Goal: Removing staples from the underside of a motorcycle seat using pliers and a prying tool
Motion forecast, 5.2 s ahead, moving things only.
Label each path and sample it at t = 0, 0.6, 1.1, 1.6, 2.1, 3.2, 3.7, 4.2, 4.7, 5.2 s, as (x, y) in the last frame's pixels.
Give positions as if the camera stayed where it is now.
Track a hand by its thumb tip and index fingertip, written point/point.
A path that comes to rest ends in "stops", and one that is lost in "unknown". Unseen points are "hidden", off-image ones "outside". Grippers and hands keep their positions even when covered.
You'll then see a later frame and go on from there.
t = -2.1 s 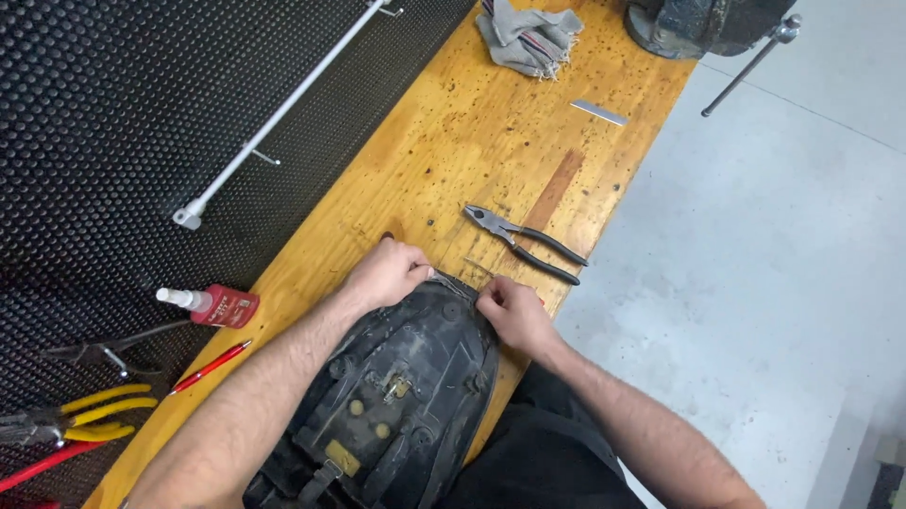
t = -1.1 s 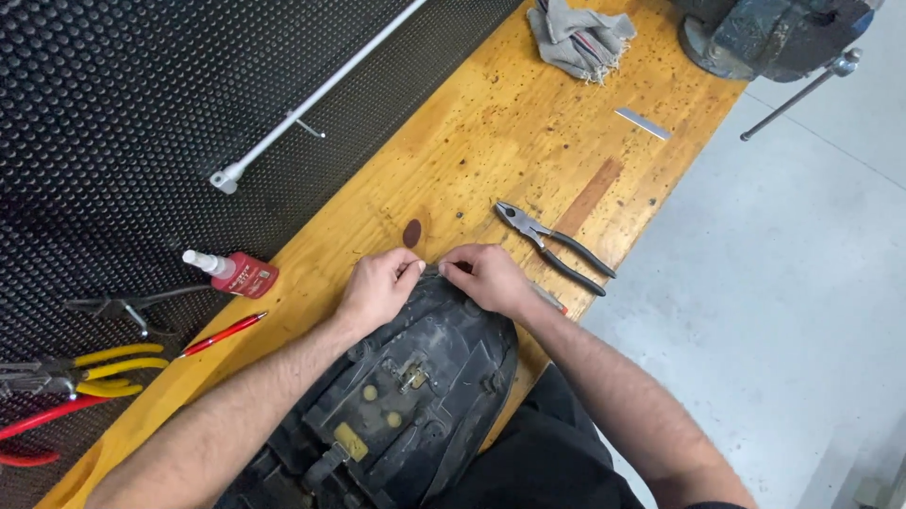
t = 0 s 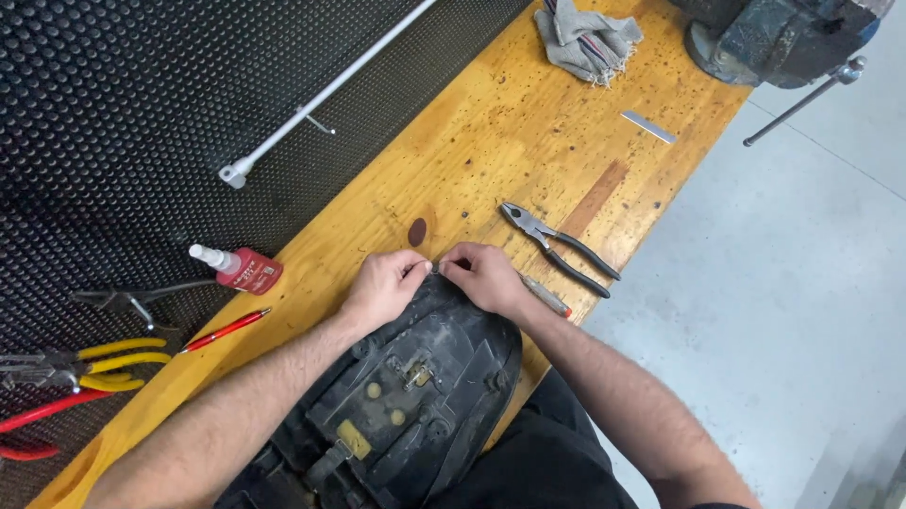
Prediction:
black-handled pliers: (555, 246) (555, 246) (552, 244) (553, 234) (502, 272) (502, 273) (497, 275) (497, 276) (498, 274) (496, 268)
right hand: (440, 266)/(439, 262) (441, 263)/(441, 260) (562, 284)/(578, 273) (552, 265)/(572, 269) (522, 300)/(530, 281) (521, 299)/(528, 281) (514, 302)/(521, 282) (514, 302)/(521, 281) (509, 304)/(519, 281) (514, 291)/(520, 270)

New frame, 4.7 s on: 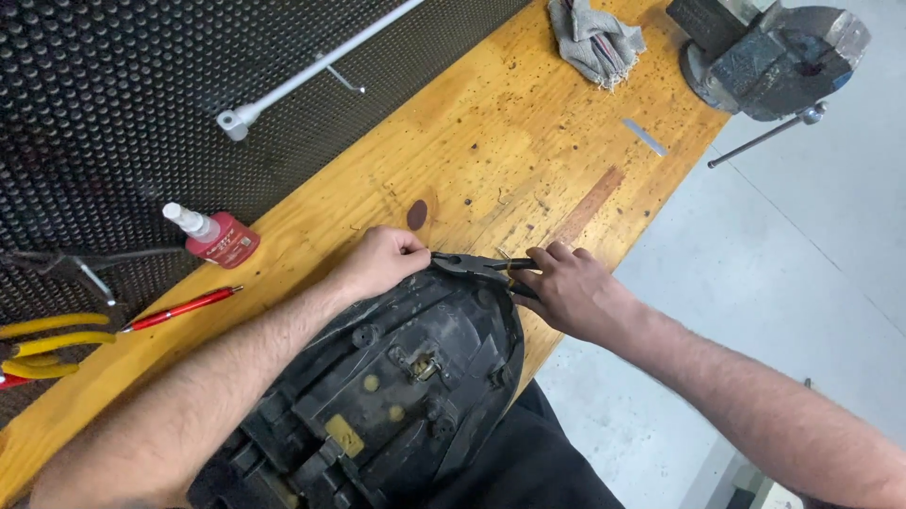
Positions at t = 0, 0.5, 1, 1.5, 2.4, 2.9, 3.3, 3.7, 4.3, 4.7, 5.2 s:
black-handled pliers: (500, 269) (495, 263) (502, 268) (500, 285) (505, 237) (521, 273) (513, 272) (513, 272) (507, 266) (505, 284) (517, 238)
black motorcycle seat: (388, 393) (387, 393) (387, 393) (389, 395) (434, 356) (399, 385) (391, 391) (390, 392) (390, 393) (392, 391) (399, 384)
left hand: (433, 266)/(426, 267) (430, 263)/(427, 264) (436, 261)/(429, 271) (441, 259)/(432, 268) (453, 278)/(453, 263) (442, 275)/(449, 265) (443, 274)/(441, 273) (441, 276)/(435, 279) (434, 272)/(438, 272) (434, 273)/(441, 268) (444, 275)/(449, 247)
right hand: (514, 301)/(522, 278) (516, 288)/(522, 267) (520, 296)/(527, 281) (510, 302)/(535, 318) (518, 263)/(513, 231) (541, 300)/(546, 284) (530, 297)/(535, 281) (534, 294)/(538, 279) (531, 290)/(537, 269) (520, 309)/(536, 310) (531, 272)/(543, 253)

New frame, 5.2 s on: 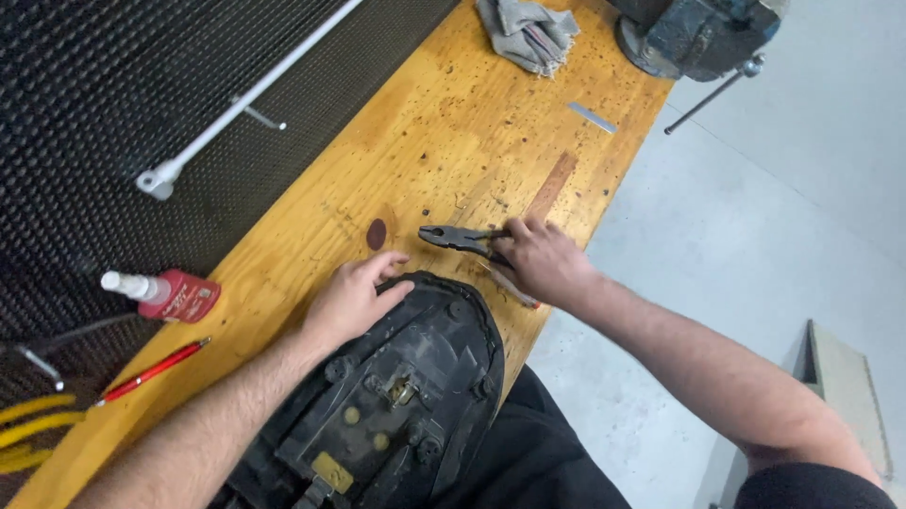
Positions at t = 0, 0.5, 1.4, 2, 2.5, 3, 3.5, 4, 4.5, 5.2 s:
black-handled pliers: (476, 242) (483, 222) (490, 237) stops
black motorcycle seat: (375, 410) (380, 402) (370, 424) (369, 426) stops
left hand: (403, 292)/(405, 264) (395, 277)/(394, 284) (366, 321)/(358, 309) (354, 314)/(346, 317) (357, 335)/(331, 326) (353, 329)/(341, 334) (345, 319)/(335, 328) (341, 312)/(332, 325) (350, 337)/(334, 321) (338, 318)/(329, 320)
right hand: (493, 273)/(503, 252) (493, 256)/(498, 237) (379, 294)/(377, 291) (368, 284)/(372, 282) (369, 306)/(368, 301) (356, 315)/(359, 308) (353, 308)/(349, 305) (349, 303)/(349, 298) stops

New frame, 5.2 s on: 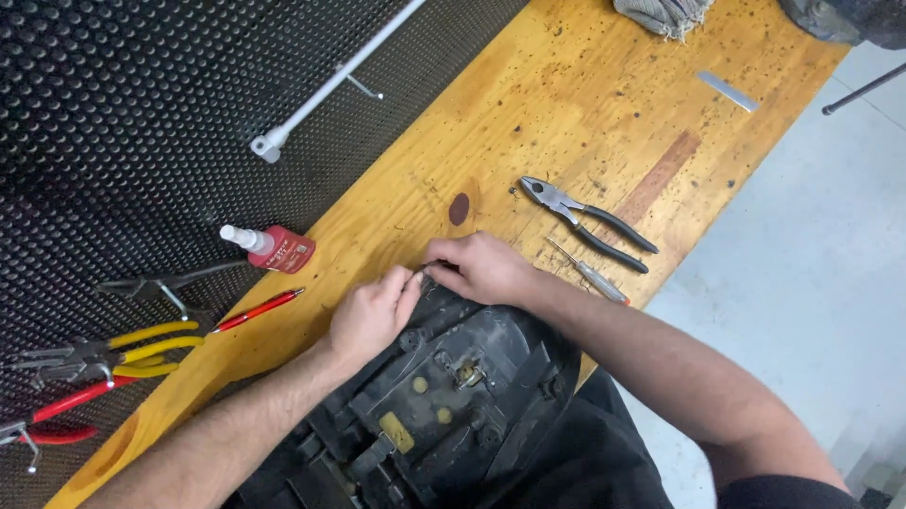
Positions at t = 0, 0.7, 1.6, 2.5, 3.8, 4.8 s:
black-handled pliers: (583, 221) (583, 221) (583, 221) (576, 213) (467, 245) (533, 234)
black motorcycle seat: (432, 399) (429, 397) (428, 394) (402, 404) (397, 402) (404, 401)
left hand: (417, 286)/(409, 287) (416, 274)/(418, 280) (421, 275)/(420, 281) (439, 292)/(427, 288) (429, 282)/(425, 289) (435, 283)/(429, 281)
right hand: (429, 274)/(427, 268) (429, 287)/(430, 278) (483, 255)/(488, 241) (588, 236)/(603, 228) (502, 234)/(474, 226) (544, 257)/(555, 250)

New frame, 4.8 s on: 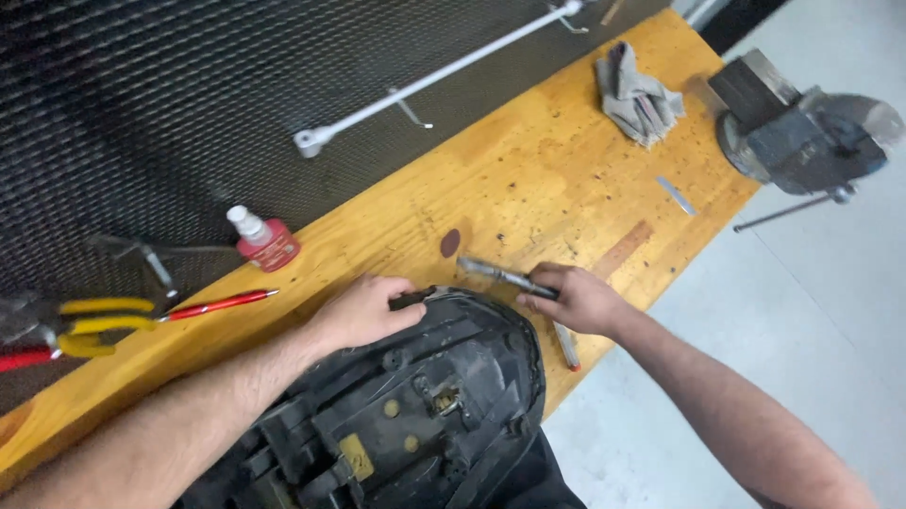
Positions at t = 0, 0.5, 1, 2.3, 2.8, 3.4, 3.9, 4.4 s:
black-handled pliers: (515, 280) (523, 258) (532, 264) stops
small screwdriver prying tool: (565, 341) (565, 341) (565, 341) (565, 341) (565, 341) (575, 323) (577, 337) (563, 384)
black motorcycle seat: (374, 421) (415, 398) (434, 397) (445, 406) (443, 407) (431, 386) (439, 393) (427, 399)
left hand: (430, 307)/(417, 305) (426, 314)/(418, 293) (480, 299)/(482, 297) (522, 302)/(516, 306) (529, 315)/(515, 314) (521, 304)/(495, 301) (520, 305)/(517, 293) (533, 340)/(525, 337)
right hand: (523, 303)/(532, 299) (531, 287)/(542, 271) (527, 358)/(537, 332) (536, 337)/(543, 333) (533, 323)/(532, 328) (562, 345)/(563, 336) (580, 356)/(584, 342) (543, 390)/(563, 420)

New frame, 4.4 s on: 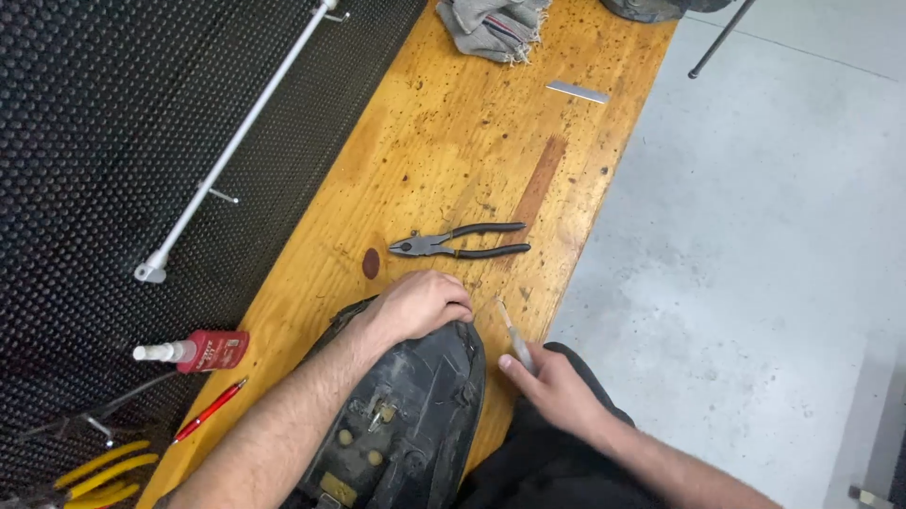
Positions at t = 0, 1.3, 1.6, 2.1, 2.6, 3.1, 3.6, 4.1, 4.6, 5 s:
small screwdriver prying tool: (518, 345) (590, 404) (573, 354) (585, 314) (560, 338) (554, 336) (533, 329) (547, 328) (549, 316) (532, 329)
black motorcycle seat: (385, 421) outside outside outside outside outside outside (362, 502) (358, 507) (365, 503)
left hand: (472, 318)/(468, 316) (536, 361)/(480, 338) (529, 360)/(502, 332) (509, 344)/(520, 362) (526, 371)/(557, 389) (524, 351)/(497, 347) (498, 397)/(463, 386) (493, 391)/(475, 381) (489, 385)/(474, 367) (489, 382)/(486, 351)
right hand: (501, 359)/(533, 378) (577, 395)/(579, 398) (575, 354)/(562, 345) (588, 303)/(557, 310) (552, 309)/(531, 321) (544, 299)/(524, 323) (531, 291)/(510, 322) (540, 288)/(527, 323) (526, 305)/(511, 327) (530, 303)/(510, 327)

